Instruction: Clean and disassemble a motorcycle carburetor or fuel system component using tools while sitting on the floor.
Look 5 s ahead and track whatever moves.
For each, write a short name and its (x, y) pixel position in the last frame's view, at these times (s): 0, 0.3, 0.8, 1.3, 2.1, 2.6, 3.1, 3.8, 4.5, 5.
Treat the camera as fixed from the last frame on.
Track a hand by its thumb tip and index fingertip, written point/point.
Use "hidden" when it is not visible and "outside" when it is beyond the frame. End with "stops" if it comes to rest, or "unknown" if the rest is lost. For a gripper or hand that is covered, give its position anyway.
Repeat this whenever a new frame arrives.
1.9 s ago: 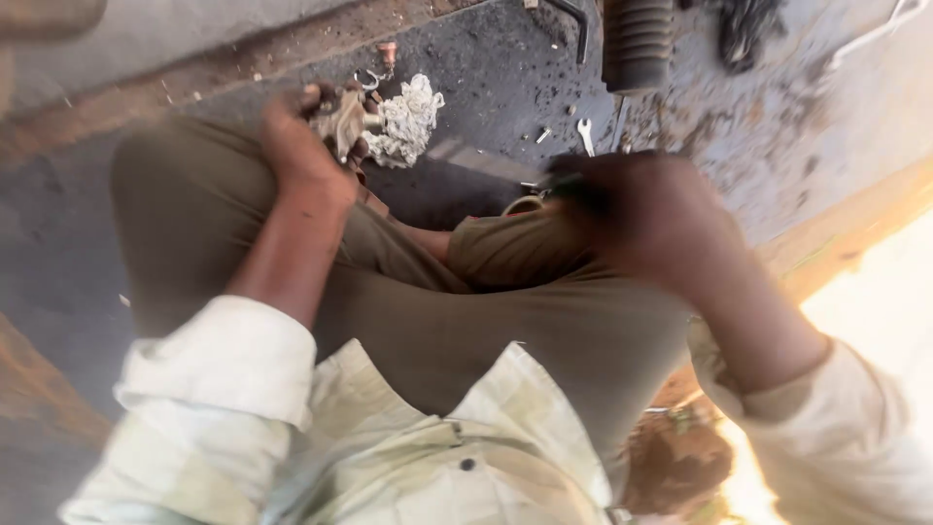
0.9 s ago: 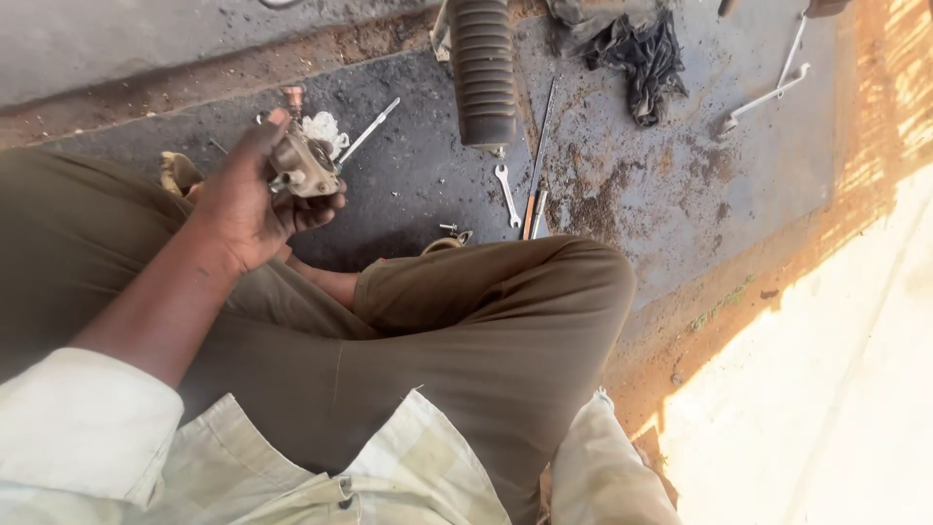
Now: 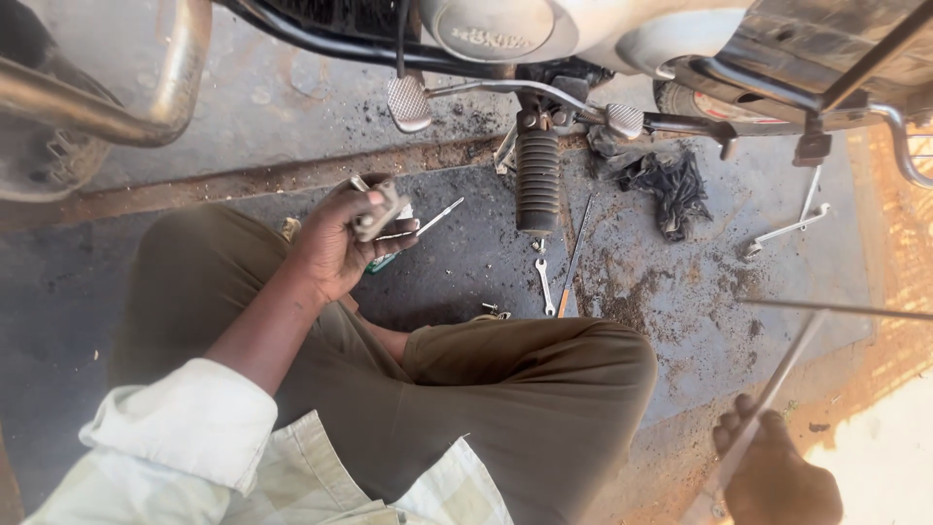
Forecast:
metal carburetor body: (378, 209) (444, 189) (534, 117) (504, 192) (519, 220) (520, 217) (521, 212) (516, 223) (434, 220) (361, 162)
T-handle socket wrench: (773, 386) (738, 332) (671, 320) (644, 316) (675, 320) (925, 407) (652, 307) (643, 321) (595, 373) (470, 151)
left hand: (384, 194)/(394, 181) (472, 200)/(458, 187) (559, 149)/(530, 104) (532, 191)/(517, 181) (529, 251)/(505, 194) (534, 252)/(512, 192) (529, 248)/(509, 194) (533, 261)/(514, 204) (460, 243)/(445, 204) (342, 139)/(368, 134)
right hand: (776, 417)/(744, 413) (705, 381)/(682, 373) (652, 379)/(629, 356) (624, 369)/(612, 348) (675, 385)/(656, 360) (703, 394)/(687, 367) (658, 371)/(642, 351) (660, 394)/(646, 371) (640, 434)/(640, 406) (488, 175)/(491, 176)

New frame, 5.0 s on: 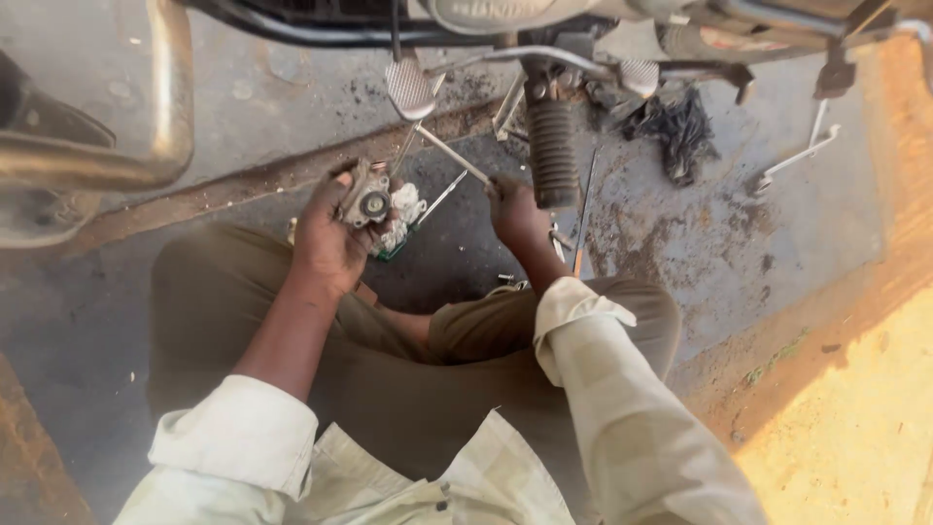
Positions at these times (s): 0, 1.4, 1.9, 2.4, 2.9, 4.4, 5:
metal carburetor body: (364, 197) (398, 253) (375, 240) (382, 244) (373, 252) (395, 313) (389, 312)
green-handled screwdriver: (426, 213) hidden (479, 331) (451, 341) (467, 341) (406, 271) (408, 277)
T-handle socket wrench: (466, 165) (466, 221) stops
left hand: (343, 179)/(367, 168) (396, 234)/(401, 235) (400, 239)/(386, 236) (399, 248)/(386, 238) (406, 254)/(376, 233) (411, 314)/(398, 304) (406, 314)/(399, 320)
right hand: (487, 185)/(490, 184) (452, 260)/(459, 271) (508, 338)/(503, 324) (471, 355)/(472, 320) (511, 337)/(489, 338) (496, 302)/(490, 319) (494, 313)/(492, 316)

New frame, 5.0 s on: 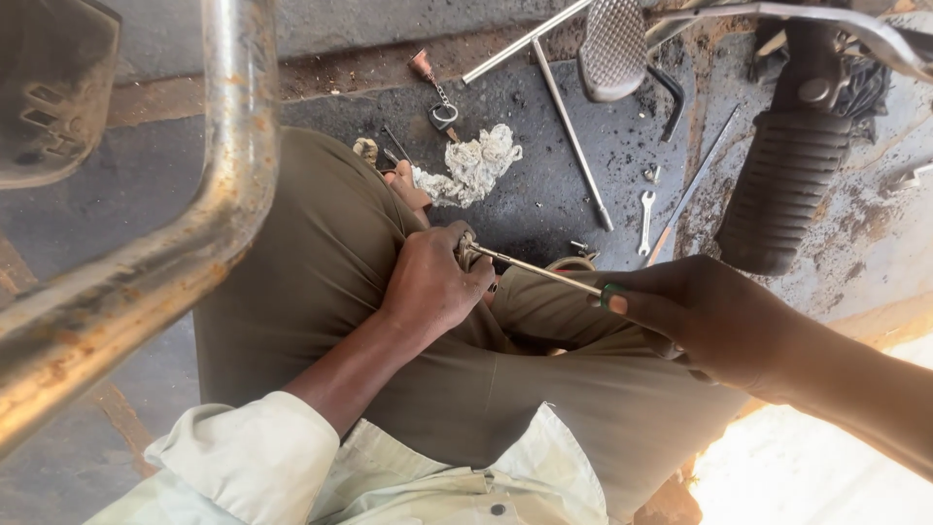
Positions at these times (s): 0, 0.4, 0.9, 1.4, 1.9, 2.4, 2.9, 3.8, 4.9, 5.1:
metal carburetor body: (465, 251) (474, 235) (483, 226) (474, 223) (472, 214) (460, 215) (462, 218) (476, 222) (457, 209) (464, 225)
green-handled screwdriver: (577, 284) (588, 297) outside outside outside (634, 386) (633, 375) stops
small metal cover plate: hidden hidden hidden hidden hidden hidden hidden (500, 243) (499, 215) (509, 213)
left hand: (486, 259)/(474, 262) (500, 254)/(488, 256) (511, 242)/(507, 227) (502, 240)/(489, 214) (500, 237)/(486, 222) (487, 237)/(483, 180) (476, 233)/(476, 181) (491, 237)/(488, 206) (435, 227)/(482, 157) (443, 234)/(475, 177)
right hand: (608, 301)/(593, 294) (656, 311)/(620, 266) (682, 376)/(687, 378) (660, 422)/(651, 387) (699, 373)/(740, 371) (520, 211)/(531, 212) (551, 166)/(588, 133) (511, 200)/(503, 190) (490, 245)/(501, 230) (490, 241)/(505, 231)

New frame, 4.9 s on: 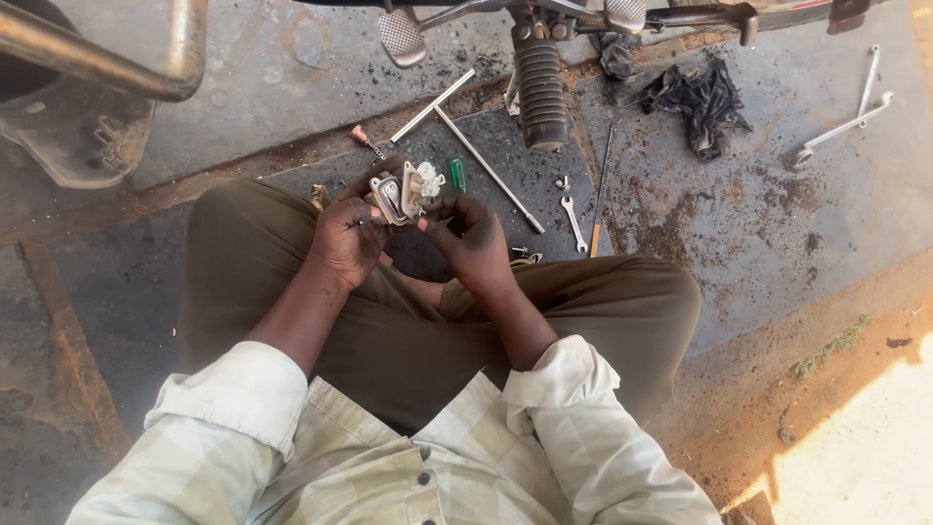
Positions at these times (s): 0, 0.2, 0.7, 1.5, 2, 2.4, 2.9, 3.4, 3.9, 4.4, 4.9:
metal carburetor body: (388, 200) (391, 205) (386, 210) (391, 215) (392, 215) (370, 199) (364, 200) (405, 213) (406, 213) (385, 210) (387, 204)
green-handled screwdriver: (458, 178) (458, 178) (458, 178) (458, 178) (458, 178) (458, 178) (458, 178) (458, 178) (458, 178) (436, 180) (421, 168)
small metal cover plate: (411, 190) (416, 187) (404, 209) (407, 220) (406, 215) (483, 201) (474, 208) stops
left hand: (372, 212)/(397, 163) (376, 211)/(391, 172) (387, 201)/(389, 169) (389, 196)/(395, 172) (396, 204)/(398, 193) (348, 185)/(379, 187) (337, 180)/(379, 187) (388, 191)/(408, 188) (385, 199)/(404, 181) (365, 170)/(411, 191) (364, 167)/(392, 181)
right hand: (422, 224)/(431, 215) (421, 220)/(434, 215) (417, 228)/(428, 225) (420, 229)/(425, 228) (432, 201)/(430, 203) (498, 204)/(508, 203) (509, 201)/(504, 197) (454, 205)/(457, 201) (403, 235)/(388, 205) (452, 194)/(483, 181) (464, 200)/(472, 191)

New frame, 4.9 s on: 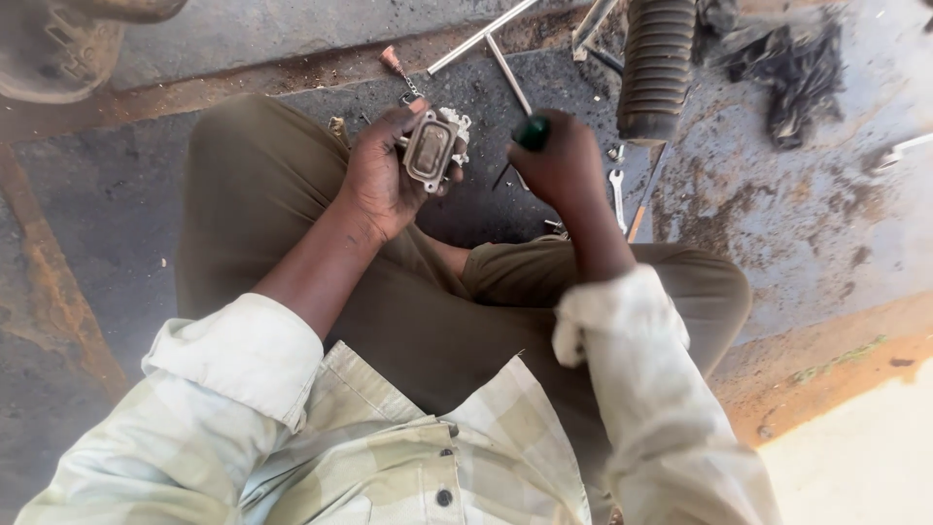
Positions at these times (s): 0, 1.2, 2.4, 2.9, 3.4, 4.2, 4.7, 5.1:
metal carburetor body: (432, 150) (436, 162) (428, 172) (426, 169) (426, 175) stops
green-handled screwdriver: (523, 146) (432, 315) (461, 234) (455, 189) (450, 183) (442, 183) (442, 183) (424, 194)
left hand: (410, 101)/(440, 122) (435, 118)/(443, 129) (434, 128)/(431, 140) (429, 127)/(429, 140) (429, 127)/(426, 144) (424, 128)/(423, 143) (424, 130)/(425, 144) (416, 124)/(417, 138)
right hand: (514, 150)/(524, 141) (528, 298)/(532, 271) (554, 236)/(540, 230) (544, 210)/(544, 200) (543, 213)/(543, 198) (543, 209)/(547, 195) (543, 205)/(547, 189) (555, 218)/(539, 180)

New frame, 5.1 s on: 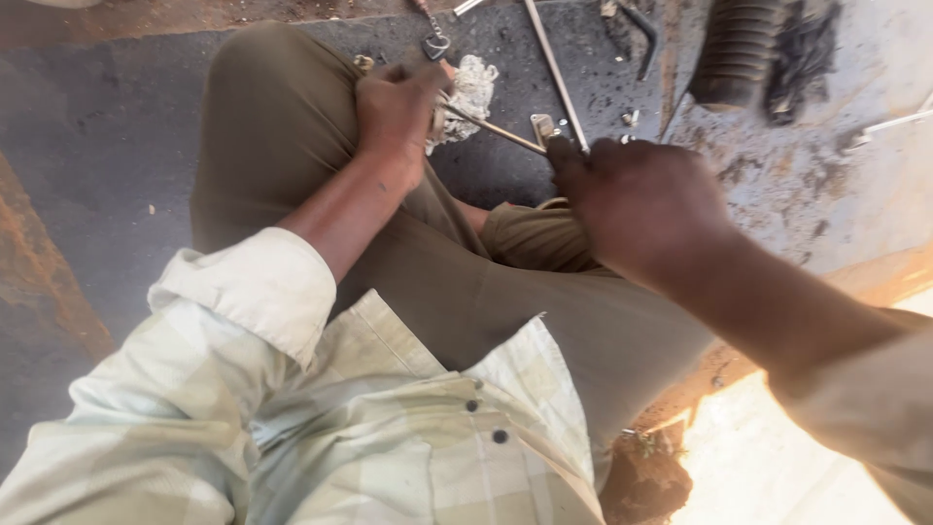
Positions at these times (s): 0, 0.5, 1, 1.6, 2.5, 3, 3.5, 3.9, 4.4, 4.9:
green-handled screwdriver: (531, 146) (561, 168) (546, 143) (545, 132) (542, 130) (551, 131) (534, 118) (569, 144) (561, 182) (554, 186)
left hand: (442, 63)/(440, 78) (456, 45)/(452, 70) (435, 43)/(439, 60) (435, 47)/(434, 69) (430, 54)/(427, 74) (434, 53)/(434, 75) (437, 62)/(441, 77) (452, 44)/(458, 56) (456, 56)/(452, 66) (456, 63)/(451, 70)
right hand: (581, 191)/(567, 149) (625, 165)/(589, 160) (577, 156)/(576, 170) (574, 149)/(577, 166) (576, 147)/(579, 148) (589, 148)/(582, 149) (567, 153)/(574, 159) (606, 154)/(608, 122) (594, 195)/(610, 170) (570, 209)/(581, 187)

